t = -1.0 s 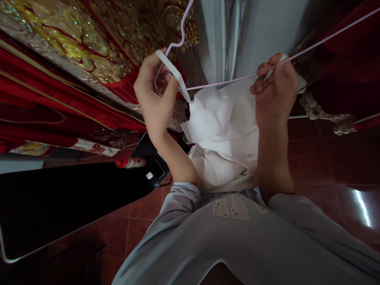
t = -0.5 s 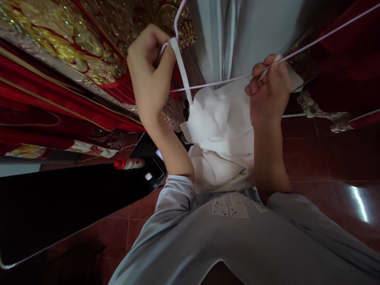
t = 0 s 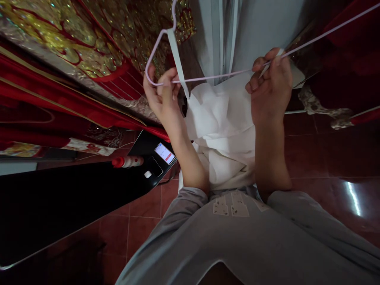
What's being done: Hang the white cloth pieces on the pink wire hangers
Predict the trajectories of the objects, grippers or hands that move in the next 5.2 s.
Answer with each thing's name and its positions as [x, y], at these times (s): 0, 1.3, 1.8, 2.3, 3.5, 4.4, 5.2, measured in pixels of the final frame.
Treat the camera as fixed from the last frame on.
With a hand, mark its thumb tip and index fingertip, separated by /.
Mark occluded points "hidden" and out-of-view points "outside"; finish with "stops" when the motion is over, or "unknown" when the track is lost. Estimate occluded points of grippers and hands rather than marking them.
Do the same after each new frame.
white ruffled garment with straps: [224, 131] [235, 119] [232, 122] [229, 126] [223, 130] [233, 127] [232, 127]
left hand: [164, 78]/[156, 68] [175, 76]/[179, 76] [173, 77]/[178, 76] [176, 77]/[180, 76] [111, 80]/[120, 61] [180, 78]/[187, 78] [177, 76]/[185, 78]

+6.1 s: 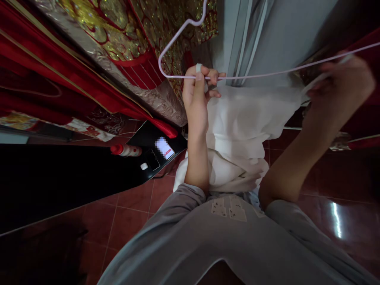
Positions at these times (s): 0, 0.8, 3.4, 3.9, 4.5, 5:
pink wire hanger: [261, 75] [261, 75] [261, 73] [262, 73] [263, 73] [257, 82]
white ruffled garment with straps: [240, 131] [234, 136] [241, 129] [242, 129] [237, 133] [230, 135]
left hand: [200, 72]/[208, 74] [175, 81]/[182, 75] [179, 66]/[190, 72] [181, 66]/[191, 71] [184, 67]/[194, 73] [196, 82]/[207, 90]

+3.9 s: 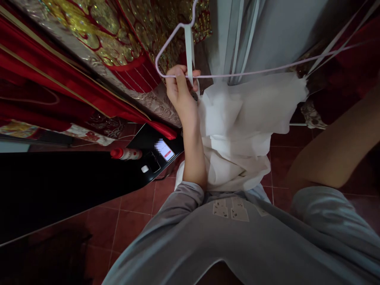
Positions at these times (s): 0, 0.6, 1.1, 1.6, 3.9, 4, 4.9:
pink wire hanger: [255, 72] [257, 72] [250, 81] [253, 81] [250, 76] stops
white ruffled garment with straps: [239, 128] [234, 132] [226, 135] [229, 137] [237, 130] [238, 132] [229, 135]
left hand: [175, 69]/[185, 73] [178, 69]/[188, 75] [190, 84]/[201, 91] [166, 51]/[180, 38] [192, 77]/[202, 81] [193, 77]/[203, 81] [162, 94]/[162, 78]

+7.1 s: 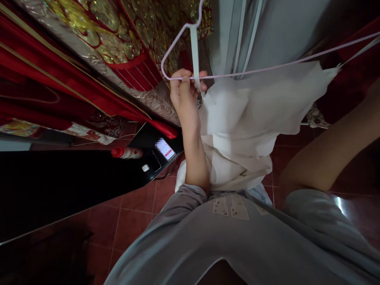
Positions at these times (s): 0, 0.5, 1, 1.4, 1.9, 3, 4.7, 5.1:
pink wire hanger: [258, 70] [258, 70] [254, 70] [255, 71] [252, 76] [249, 76] [260, 73] [257, 72]
white ruffled garment with straps: [243, 123] [243, 125] [236, 126] [231, 132] [228, 135] [226, 135] [241, 131] [234, 136]
left hand: [183, 76]/[188, 78] [183, 76]/[189, 78] [186, 78]/[190, 80] [189, 79]/[194, 81] [196, 76]/[203, 82] [191, 79]/[204, 73] [199, 72]/[210, 79] [204, 74]/[215, 82]

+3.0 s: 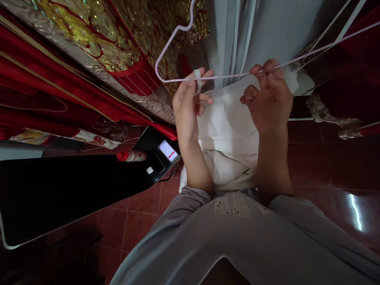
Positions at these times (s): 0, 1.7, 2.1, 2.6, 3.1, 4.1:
pink wire hanger: [246, 74] [256, 70] [254, 70] [254, 69] [258, 70] [260, 69]
white ruffled garment with straps: [227, 135] [241, 129] [234, 135] [233, 136] [234, 131] [237, 132]
left hand: [189, 82]/[201, 75] [196, 74]/[207, 80] [201, 75]/[212, 82] [188, 81]/[195, 76] [174, 76]/[168, 64] [148, 17]/[159, 16]

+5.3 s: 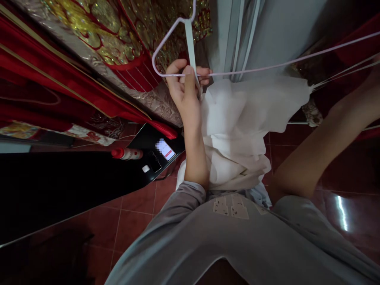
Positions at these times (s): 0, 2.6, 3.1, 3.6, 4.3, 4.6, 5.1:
pink wire hanger: [252, 70] [253, 73] [252, 73] [250, 76] stops
white ruffled garment with straps: [239, 128] [236, 126] [231, 132] [228, 134] [229, 133] stops
left hand: [186, 69]/[185, 66] [187, 68]/[185, 69] [189, 71]/[187, 71] [195, 78]/[195, 78] [145, 44]/[162, 21] [164, 52]/[165, 39] [196, 52]/[200, 61]

